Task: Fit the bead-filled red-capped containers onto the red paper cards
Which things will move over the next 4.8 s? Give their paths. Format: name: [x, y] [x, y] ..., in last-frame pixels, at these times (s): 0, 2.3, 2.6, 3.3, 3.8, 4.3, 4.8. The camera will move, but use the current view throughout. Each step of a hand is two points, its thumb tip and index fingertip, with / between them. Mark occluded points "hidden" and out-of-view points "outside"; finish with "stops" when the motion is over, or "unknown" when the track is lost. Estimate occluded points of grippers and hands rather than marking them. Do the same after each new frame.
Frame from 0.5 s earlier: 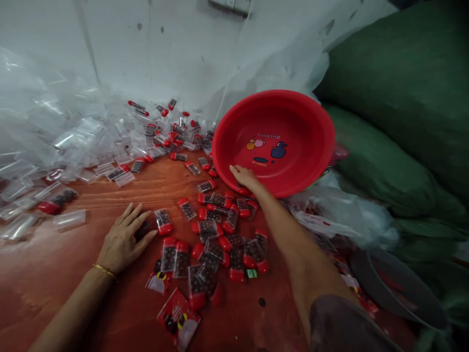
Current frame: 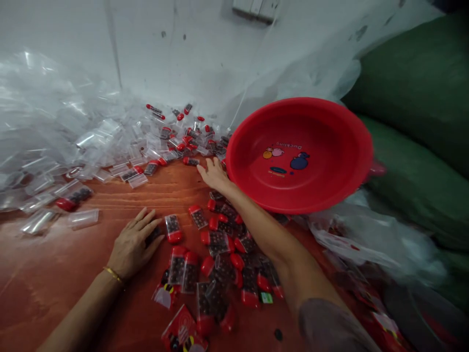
right hand: [201, 168]/[208, 162] outside outside [168, 302]/[164, 288] outside outside outside

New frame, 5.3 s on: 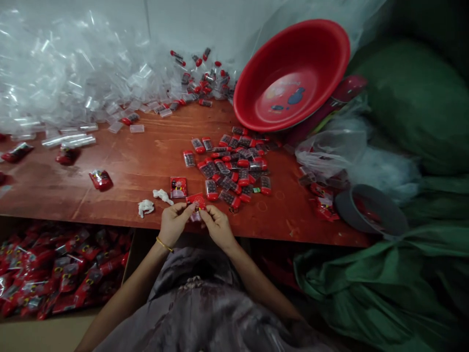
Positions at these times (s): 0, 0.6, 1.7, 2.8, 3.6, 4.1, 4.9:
red-capped bead container: [229, 199] [231, 203] [214, 226] [211, 209] [182, 203] [88, 174] [88, 174]
red printed card sleeve: [196, 206] [192, 207] [194, 209] [193, 197] [177, 197] [85, 175] [85, 175]
left hand: [199, 206]/[196, 212] [197, 203]/[194, 206] [198, 205]/[199, 206] [204, 202]/[206, 212] [186, 199]/[190, 204] [177, 187]/[172, 176] [186, 180]/[187, 181]
right hand: [202, 209]/[201, 217] [228, 205]/[232, 199] [214, 234]/[215, 220] [208, 214]/[209, 200] [192, 208]/[201, 207] [221, 207]/[215, 197] [195, 191]/[194, 187]

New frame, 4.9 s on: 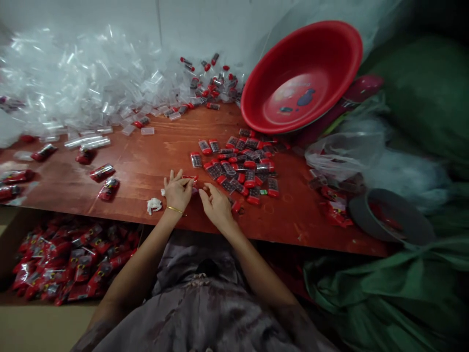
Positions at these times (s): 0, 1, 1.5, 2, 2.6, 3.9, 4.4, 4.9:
red-capped bead container: [233, 204] [232, 215] [232, 214] [222, 218] [219, 205] [223, 205] [221, 199] [199, 197]
red printed card sleeve: [192, 184] [202, 199] [203, 200] [206, 201] [205, 190] [212, 188] [210, 188] [194, 194]
left hand: [192, 180]/[194, 181] [206, 193]/[201, 199] [205, 195]/[199, 204] [210, 198]/[207, 204] [213, 200]/[212, 200] [228, 198]/[227, 205] [219, 199]/[221, 205] [207, 192]/[208, 195]
right hand: [201, 191]/[201, 187] [240, 210]/[223, 205] [236, 219]/[234, 216] [227, 224]/[224, 221] [222, 212]/[221, 210] [222, 209]/[218, 209] [219, 204]/[218, 203] [209, 204]/[215, 207]

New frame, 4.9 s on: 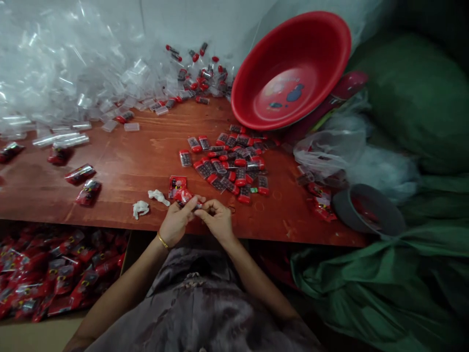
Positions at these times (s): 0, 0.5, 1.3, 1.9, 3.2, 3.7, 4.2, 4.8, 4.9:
red-capped bead container: [188, 199] [88, 169] stops
red printed card sleeve: [182, 197] [88, 171] stops
red printed card sleeve: hidden [178, 186] [178, 186] [178, 186] [190, 187] [190, 189] [195, 193] [183, 198] [181, 197]
left hand: [196, 195]/[197, 197] [155, 185]/[148, 180] [137, 209]/[139, 212] [181, 188]/[172, 192] [190, 184]/[190, 181] [190, 181]/[190, 181] [195, 193]/[194, 187] [187, 197]/[180, 203] [185, 194]/[178, 200]
right hand: [198, 207]/[205, 209] [212, 196]/[211, 194] [213, 195]/[210, 193] [214, 195]/[210, 194] [214, 195]/[210, 195] [215, 195]/[212, 193] [198, 197]/[196, 208] [208, 196]/[203, 194] [213, 191]/[215, 188]

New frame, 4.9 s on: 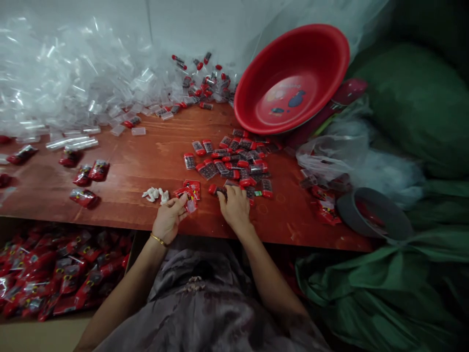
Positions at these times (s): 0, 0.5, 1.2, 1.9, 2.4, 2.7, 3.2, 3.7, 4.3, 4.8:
red-capped bead container: [218, 191] [215, 220] [214, 223] [211, 210] [211, 208] [204, 209] [188, 198] [164, 197] [97, 188] [97, 188]
red printed card sleeve: [186, 198] [194, 197] [198, 208] [191, 199] [190, 197] [186, 198] [178, 190] [162, 191] [94, 189] [94, 189]
left hand: [190, 195]/[183, 201] [194, 195]/[189, 200] [199, 201]/[196, 208] [207, 204]/[204, 207] [207, 200]/[207, 201] [202, 200]/[205, 201] [189, 198]/[188, 200] [169, 196]/[172, 201] [194, 195]/[195, 189] [187, 194]/[187, 183]
right hand: [217, 193]/[219, 190] [214, 221]/[216, 219] [214, 223]/[216, 222] [210, 211]/[212, 210] [206, 209]/[209, 208] [205, 214]/[203, 207] [178, 207]/[188, 202] [189, 205]/[196, 197] [215, 201]/[217, 193] [195, 196]/[194, 186]

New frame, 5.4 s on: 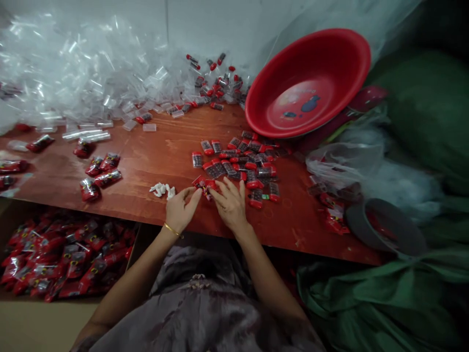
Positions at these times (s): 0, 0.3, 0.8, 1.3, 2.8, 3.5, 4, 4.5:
red-capped bead container: [233, 193] [233, 193] [233, 193] [233, 193] [236, 214] [228, 215] [223, 204] [242, 200]
red printed card sleeve: [206, 187] [206, 188] [217, 187] [216, 191] [210, 196] [212, 196] [220, 185] [209, 193]
left hand: [204, 195]/[203, 191] [208, 191]/[208, 195] [208, 189]/[208, 191] [213, 183]/[211, 183] [211, 192]/[208, 200] [223, 205]/[217, 200] [228, 214]/[220, 212] [207, 195]/[204, 190]
right hand: [214, 195]/[206, 189] [209, 198]/[208, 195] [222, 190]/[219, 202] [221, 191]/[216, 202] [245, 216]/[242, 212] [233, 213]/[230, 210] [231, 207]/[230, 205] [244, 202]/[245, 200]

